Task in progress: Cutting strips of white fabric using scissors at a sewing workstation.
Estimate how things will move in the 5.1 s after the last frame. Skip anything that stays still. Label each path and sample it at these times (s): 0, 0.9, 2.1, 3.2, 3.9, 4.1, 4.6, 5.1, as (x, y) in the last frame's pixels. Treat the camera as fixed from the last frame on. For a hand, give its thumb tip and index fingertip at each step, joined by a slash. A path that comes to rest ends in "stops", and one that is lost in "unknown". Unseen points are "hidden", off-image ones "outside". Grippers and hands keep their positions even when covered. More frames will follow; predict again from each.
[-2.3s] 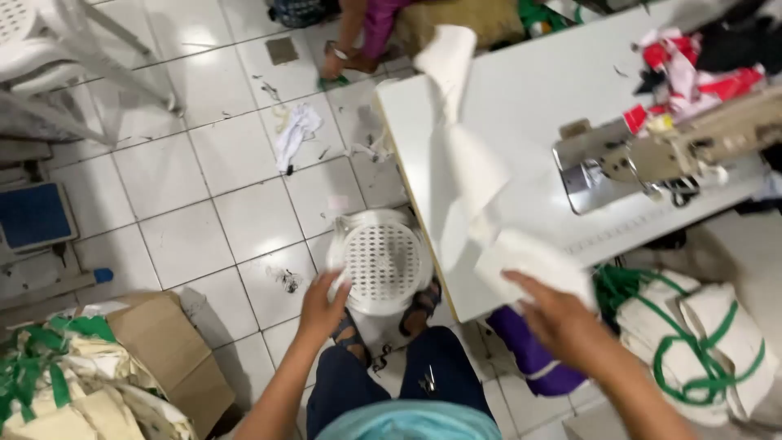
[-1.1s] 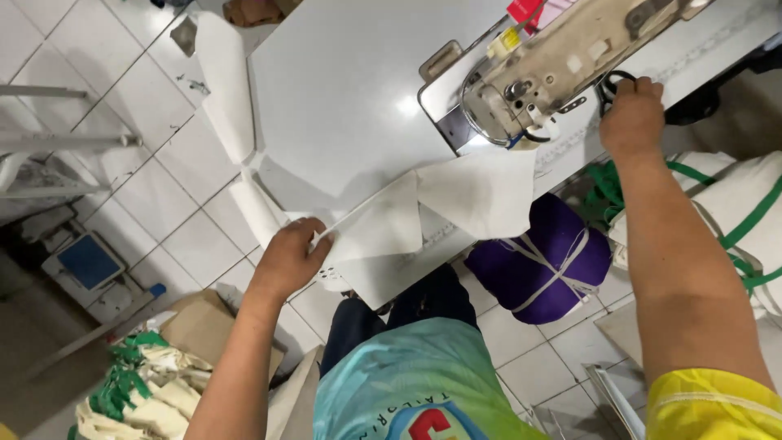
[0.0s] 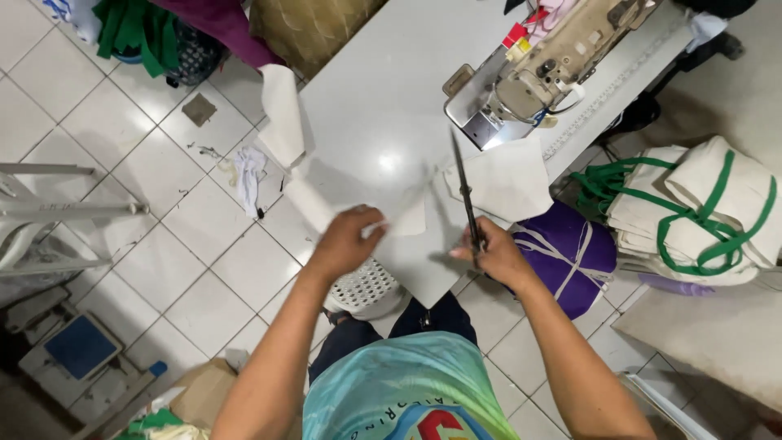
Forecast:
large black scissors: (468, 202) (484, 143) (327, 225) (377, 247) (446, 155) (441, 140) (360, 257) (358, 208)
chain of white fabric pieces: (360, 222) (348, 237) (297, 259) (328, 228) (333, 259) (323, 239) (309, 233) (343, 245)
left hand: (380, 229)/(385, 225) (307, 254)/(312, 252) (303, 248)/(322, 233) (308, 211)/(308, 218) (332, 260)/(333, 260) (327, 230)/(327, 237) (308, 216)/(310, 223) (339, 240)/(346, 249)
right hand: (450, 256)/(466, 240) (469, 185)/(490, 170) (322, 258)/(350, 238) (383, 275)/(394, 287) (427, 200)/(443, 192) (429, 189)/(454, 182) (373, 286)/(384, 305) (329, 253)/(356, 235)

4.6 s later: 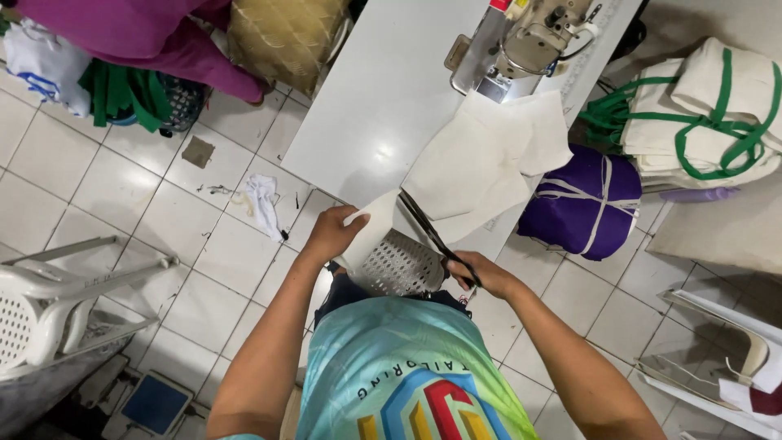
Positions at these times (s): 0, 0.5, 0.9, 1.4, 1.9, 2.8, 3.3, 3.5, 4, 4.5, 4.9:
large black scissors: (434, 236) (430, 185) (384, 202) (346, 221) (526, 95) (420, 193) (489, 111) (460, 177) (422, 235) (420, 205) (488, 128)
chain of white fabric pieces: (370, 230) (412, 230) (381, 256) (333, 312) (368, 230) (391, 246) (386, 257) (370, 254) (365, 254) (377, 250) (418, 248)
left hand: (366, 214)/(368, 220) (408, 227)/(416, 233) (382, 284)/(380, 272) (293, 386)/(301, 377) (362, 238)/(361, 242) (392, 239)/(402, 253) (381, 252)/(385, 259) (366, 240)/(366, 249) (358, 239)/(360, 249) (373, 236)/(377, 241) (402, 271)/(399, 271)
right hand: (441, 262)/(454, 278) (402, 240)/(421, 218) (381, 253)/(391, 242) (349, 302)/(334, 266) (497, 151)/(522, 138) (394, 260)/(409, 230) (470, 164)/(485, 157) (461, 229)/(476, 223) (430, 268)/(445, 272) (430, 255)/(443, 240) (420, 219)/(431, 192)

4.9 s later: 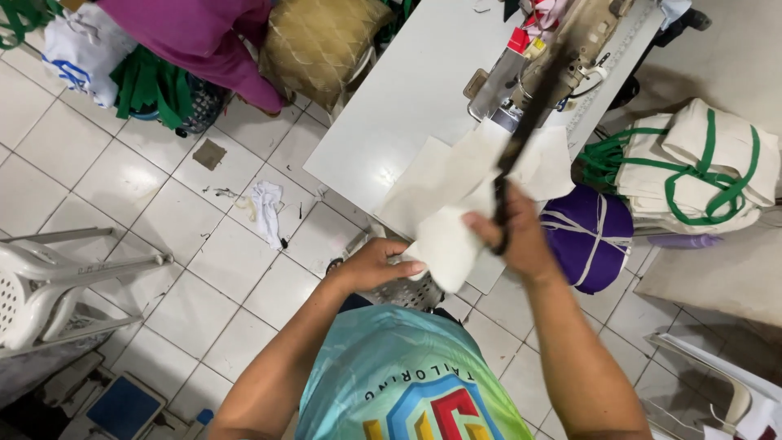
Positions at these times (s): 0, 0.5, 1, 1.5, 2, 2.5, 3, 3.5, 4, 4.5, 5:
large black scissors: (519, 141) (476, 210) (428, 264) (431, 249) (504, 185) (595, 122) (439, 283) (479, 188) (584, 186) (498, 191) (438, 229)
chain of white fabric pieces: (442, 247) (374, 262) (368, 264) (377, 263) (447, 212) (440, 230) (382, 260) (419, 204) (469, 236) (400, 260) (399, 264)
left hand: (424, 268)/(419, 271) (379, 236)/(380, 241) (371, 234)/(373, 242) (379, 239)/(382, 244) (451, 197)/(456, 200) (424, 233)/(413, 254) (385, 230)/(388, 235) (448, 175)/(452, 165) (460, 259)/(456, 253) (394, 230)/(393, 240) (391, 236)/(397, 241)
right hand: (450, 217)/(461, 194) (468, 254)/(483, 243) (442, 287)/(452, 299) (451, 274)/(446, 286) (498, 242)/(509, 232) (504, 187)/(529, 168) (452, 305)/(460, 317) (485, 226)/(496, 246) (535, 209)/(561, 192) (490, 229)/(493, 227) (444, 263)/(456, 273)

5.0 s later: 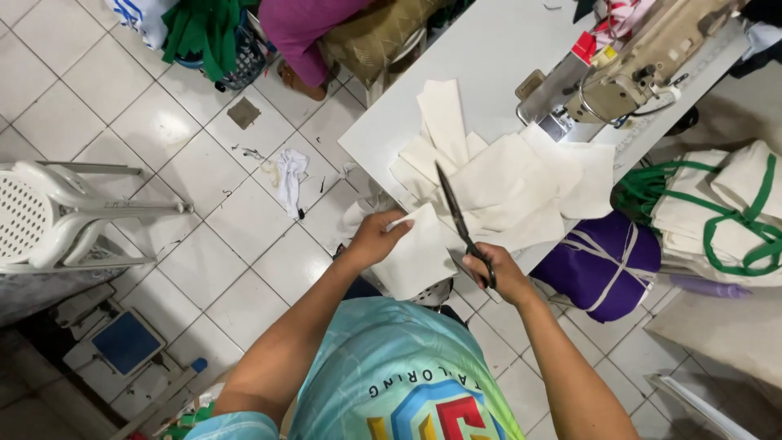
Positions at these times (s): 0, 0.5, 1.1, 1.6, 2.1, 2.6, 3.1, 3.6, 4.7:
large black scissors: (461, 224) (626, 188) (732, 230) (496, 221) (449, 223) (608, 143) (501, 215) (452, 233) (472, 247)
chain of white fabric pieces: (415, 252) (466, 257) (465, 259) (383, 254) (386, 250) (469, 253) (390, 243) (397, 246) (386, 247)
left hand: (413, 222)/(418, 228) (453, 256)/(439, 269) (448, 269)/(427, 274) (397, 230)/(398, 232) (394, 234)/(396, 236) (437, 256)/(435, 255) (406, 211)/(410, 215) (408, 221)/(412, 227) (400, 221)/(397, 220)
right hand: (460, 259)/(471, 271) (510, 236)/(541, 224) (660, 218)/(718, 224) (503, 266)/(501, 267) (454, 258)/(469, 268) (523, 213)/(547, 199) (502, 258)/(504, 259) (455, 276)/(469, 279) (481, 282)/(482, 290)

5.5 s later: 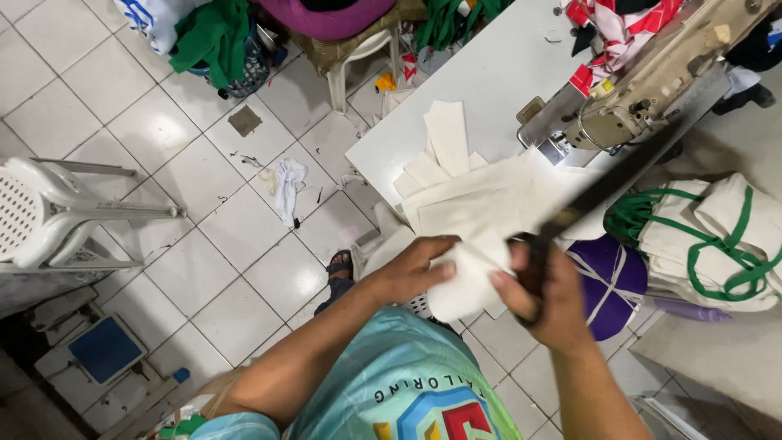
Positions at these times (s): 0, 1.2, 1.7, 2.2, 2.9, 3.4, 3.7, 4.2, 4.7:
large black scissors: (574, 210) (463, 231) (712, 202) (493, 245) (465, 248) (503, 226) (672, 229) (732, 346) (572, 217)
chain of white fabric pieces: (464, 281) (422, 260) (467, 277) (424, 251) (433, 261) (472, 265) (479, 270) (484, 296) (406, 241)
left hand: (458, 265)/(475, 259) (413, 247)/(413, 257) (439, 286)/(421, 289) (399, 231)/(402, 242) (406, 240)/(409, 253) (459, 266)/(462, 281) (468, 277)/(430, 279) (453, 306)/(450, 300) (402, 230)/(403, 241)
right hand: (495, 275)/(513, 263) (459, 272)/(471, 276) (608, 235)/(618, 227) (491, 291)/(500, 290) (471, 288)/(478, 289) (460, 286)/(480, 254) (548, 275)/(588, 266) (673, 234)/(677, 208) (548, 238)/(567, 233)

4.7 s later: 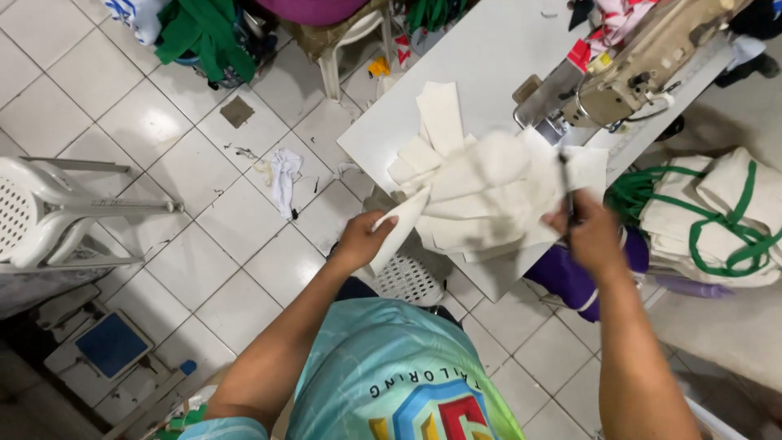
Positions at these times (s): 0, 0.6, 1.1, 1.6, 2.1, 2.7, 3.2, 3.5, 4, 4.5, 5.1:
large black scissors: (567, 196) (456, 208) (575, 146) (531, 191) (456, 230) (571, 182) (547, 185) (459, 265) (481, 211) (660, 114) (448, 284)
chain of white fabric pieces: (398, 227) (397, 228) (460, 234) (400, 236) (399, 237) (470, 263) (401, 244) (396, 240) (423, 253) (420, 255) (400, 245)
left hand: (395, 217)/(396, 228) (390, 222)/(394, 229) (433, 253)/(426, 258) (403, 216)/(403, 217) (399, 218)/(399, 222) (441, 248)/(430, 268) (406, 216)/(406, 225) (397, 214)/(399, 226) (423, 234)/(427, 243) (420, 235)/(417, 250) (402, 217)/(407, 225)
right hand: (543, 218)/(562, 212) (466, 242)/(475, 249) (505, 216)/(527, 204) (520, 221)/(525, 229) (469, 266)/(480, 273) (505, 249)/(524, 225) (526, 220)/(540, 217) (473, 298)/(475, 310) (457, 275)/(468, 241) (586, 167)/(611, 154) (456, 316)/(454, 324)

